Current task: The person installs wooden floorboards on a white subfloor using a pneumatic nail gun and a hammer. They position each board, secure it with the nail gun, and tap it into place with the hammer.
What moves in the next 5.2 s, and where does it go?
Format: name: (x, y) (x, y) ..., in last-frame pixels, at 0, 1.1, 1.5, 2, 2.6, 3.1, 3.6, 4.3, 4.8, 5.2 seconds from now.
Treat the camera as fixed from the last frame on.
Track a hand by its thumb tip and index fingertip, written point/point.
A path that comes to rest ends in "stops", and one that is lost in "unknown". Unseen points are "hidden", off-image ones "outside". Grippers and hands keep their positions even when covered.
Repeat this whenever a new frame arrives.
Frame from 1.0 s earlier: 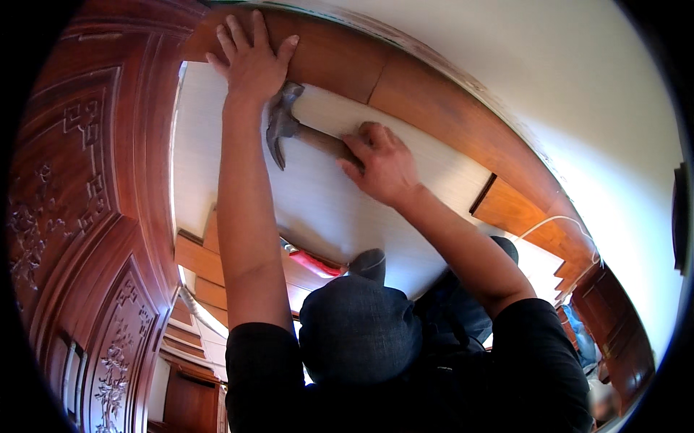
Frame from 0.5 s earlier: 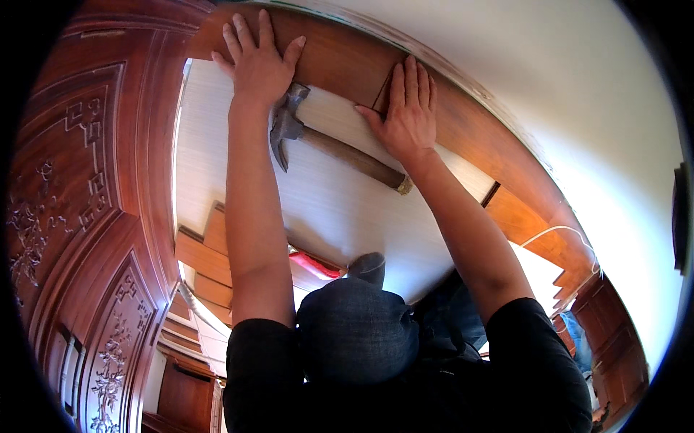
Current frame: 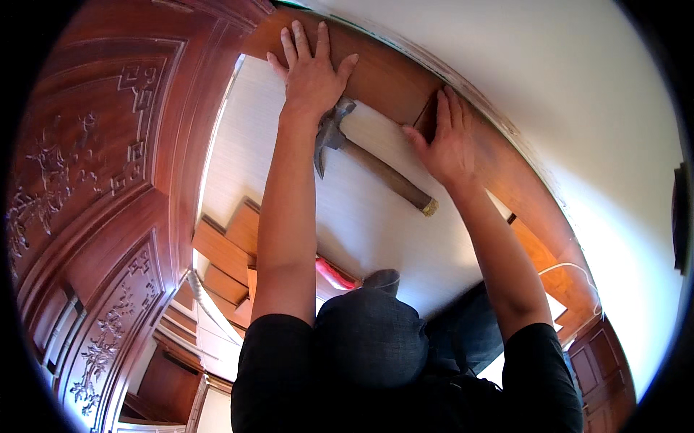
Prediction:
claw hammer with wooden handle: (365, 158) (365, 158) (365, 158) (365, 158) (365, 158) (365, 158) (370, 158) (406, 174) stops
right hand: (415, 122)/(443, 90) (436, 91)/(441, 79) (402, 130)/(431, 95) (403, 130)/(429, 96) (404, 134)/(442, 96) (408, 133)/(433, 101) (365, 176)/(368, 146) (405, 182)/(402, 162) (413, 157)/(417, 138) (414, 134)/(424, 127)

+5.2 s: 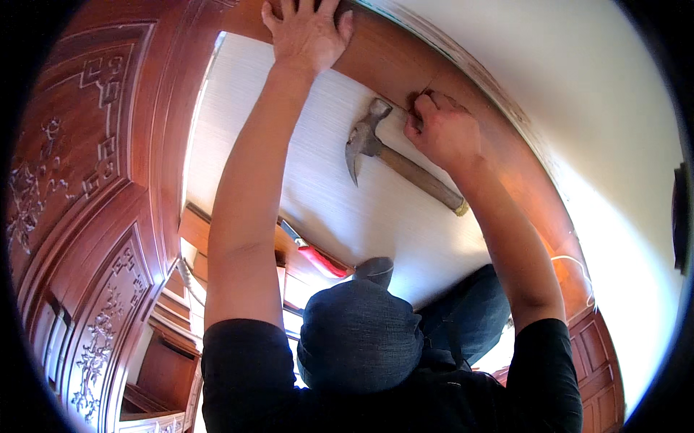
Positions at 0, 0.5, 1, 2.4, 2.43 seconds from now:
right hand: (409, 113)/(420, 106) (415, 117)/(430, 111) (408, 115)/(424, 108) (447, 139)/(444, 97) (458, 147)/(457, 106)

